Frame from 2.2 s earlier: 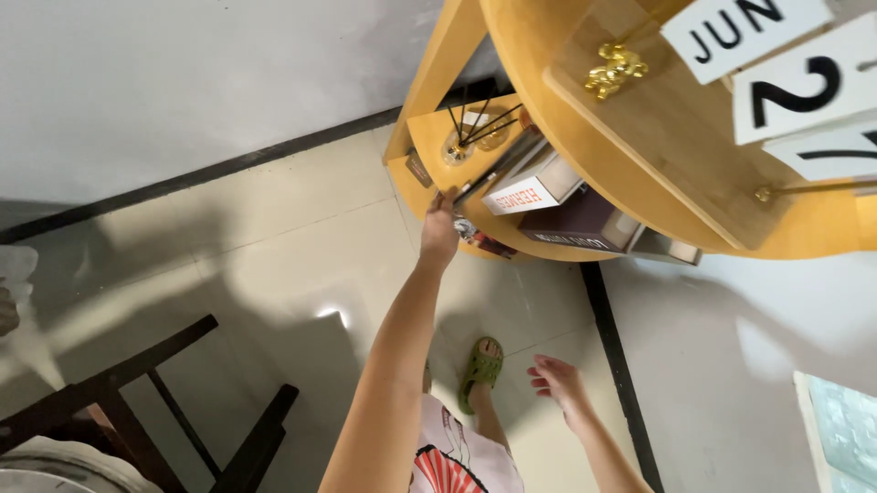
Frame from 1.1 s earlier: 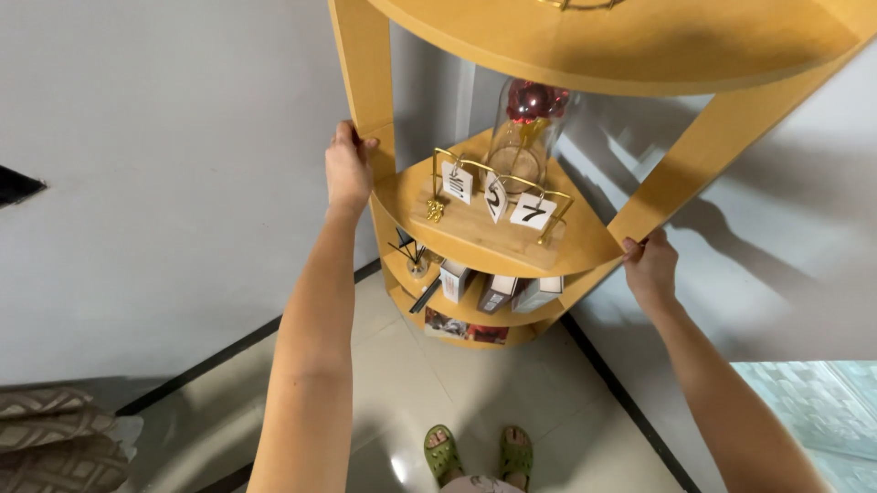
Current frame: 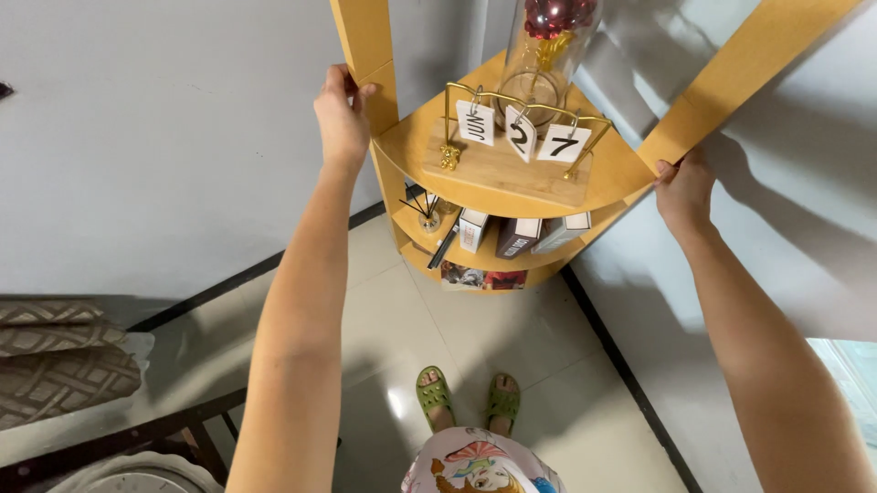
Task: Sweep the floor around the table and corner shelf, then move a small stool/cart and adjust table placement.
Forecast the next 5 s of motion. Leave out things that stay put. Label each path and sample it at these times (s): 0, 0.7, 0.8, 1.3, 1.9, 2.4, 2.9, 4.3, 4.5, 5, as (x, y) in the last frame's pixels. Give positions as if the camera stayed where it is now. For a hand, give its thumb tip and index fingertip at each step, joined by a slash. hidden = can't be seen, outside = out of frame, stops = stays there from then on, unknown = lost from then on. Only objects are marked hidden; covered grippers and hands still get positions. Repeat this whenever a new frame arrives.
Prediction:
wooden corner shelf: (510, 178) (407, 311) stops
thin black book: (444, 245) (458, 227) (457, 225) (435, 267) hidden hidden hidden hidden hidden hidden
left hand: (362, 85)/(353, 74) (492, 234)/(452, 202) (492, 243)/(451, 211) (399, 427)/(401, 420) outside outside outside outside outside outside
right hand: (662, 162)/(670, 154) (581, 249)/(608, 230) (577, 251)/(603, 228) (482, 363)/(463, 345) outside outside outside outside outside outside

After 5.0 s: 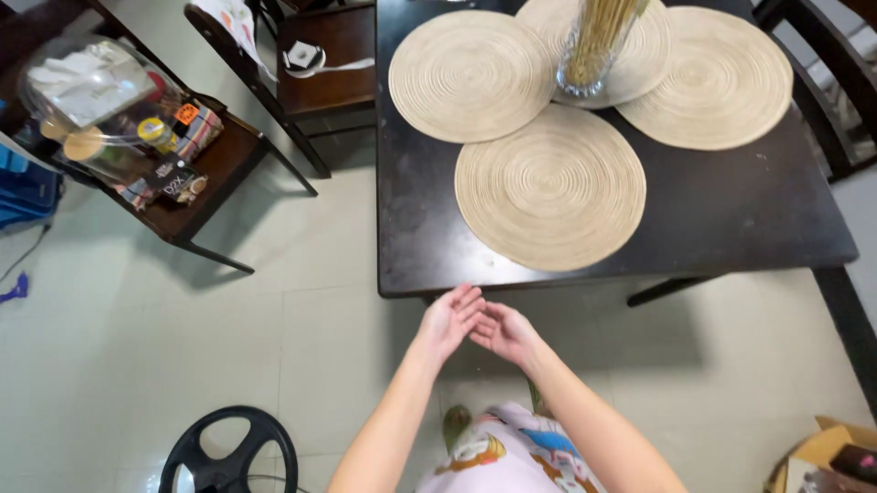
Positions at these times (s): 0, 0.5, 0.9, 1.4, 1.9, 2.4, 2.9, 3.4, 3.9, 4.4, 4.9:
dark wooden chair loaded with containers: (144, 151) (144, 151) (144, 151) (144, 151) (144, 151) (150, 131) (150, 161) (169, 206) (191, 243) (219, 294) (265, 320)
left hand: (460, 291)/(473, 287) (405, 301)/(415, 290) (235, 293)/(242, 280) (13, 237)/(21, 226) outside outside/(11, 101) (14, 146)/(25, 147) (19, 152)/(38, 165) (58, 165)/(64, 171) (126, 192)/(126, 194) (192, 211)/(190, 211)
right hand: (491, 306)/(481, 308) (444, 300)/(434, 300) (276, 274)/(264, 276) (103, 212)/(97, 215) outside outside/(40, 100) outside/(14, 153) (4, 257)/(40, 234) (1, 316)/(48, 294) (11, 343)/(64, 324) (72, 360)/(118, 342)

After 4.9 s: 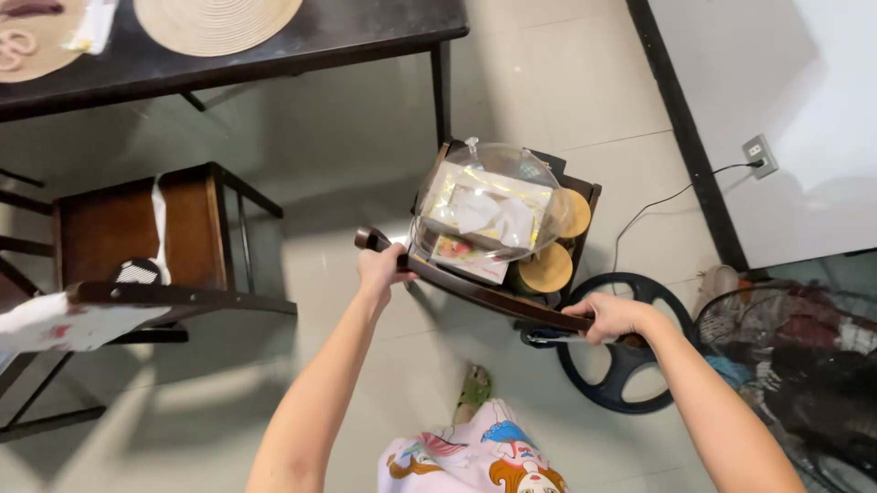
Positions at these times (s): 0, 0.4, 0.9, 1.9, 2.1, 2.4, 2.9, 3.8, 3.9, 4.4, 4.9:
dark wooden chair loaded with containers: (496, 236) (522, 187) (515, 164) (530, 129) (537, 115) (547, 99) (551, 98) (566, 70) (568, 69) (588, 16) outside
left hand: (402, 246)/(401, 254) (432, 174)/(431, 185) (423, 119)/(420, 130) (450, 108)/(449, 118) (470, 102)/(470, 112) (500, 90)/(499, 101) (560, 85)/(546, 96) (570, 99)/(571, 97) (583, 92)/(584, 89) (643, 24)/(635, 24) outside
right hand: (594, 342)/(560, 318) (617, 271)/(582, 252) (605, 208)/(612, 209) (654, 160)/(638, 167) (672, 126)/(654, 137) (696, 89)/(676, 109) (716, 101)/(686, 101) (703, 56)/(697, 59) (710, 42)/(703, 46) outside outside

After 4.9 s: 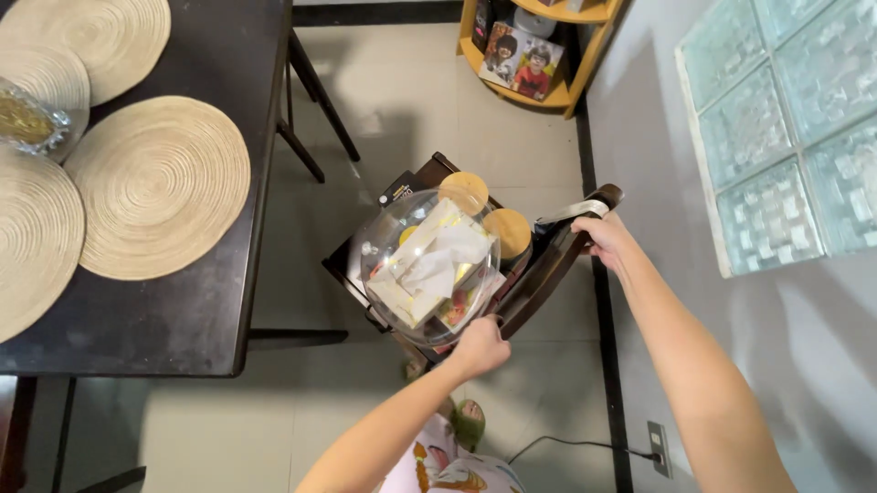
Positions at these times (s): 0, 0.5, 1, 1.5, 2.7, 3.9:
dark wooden chair loaded with containers: (452, 267) (459, 238) (437, 216) (419, 187) (417, 173) (404, 219)
left hand: (498, 340)/(494, 332) (525, 315)/(516, 289) (526, 247)/(506, 231) (508, 178)/(489, 178) (489, 231)/(473, 183) (229, 439)/(220, 431)
right hand: (573, 226)/(575, 218) (573, 192)/(573, 185) (520, 125)/(519, 123) (474, 73)/(472, 72) (473, 128)/(472, 139) (281, 297)/(292, 307)

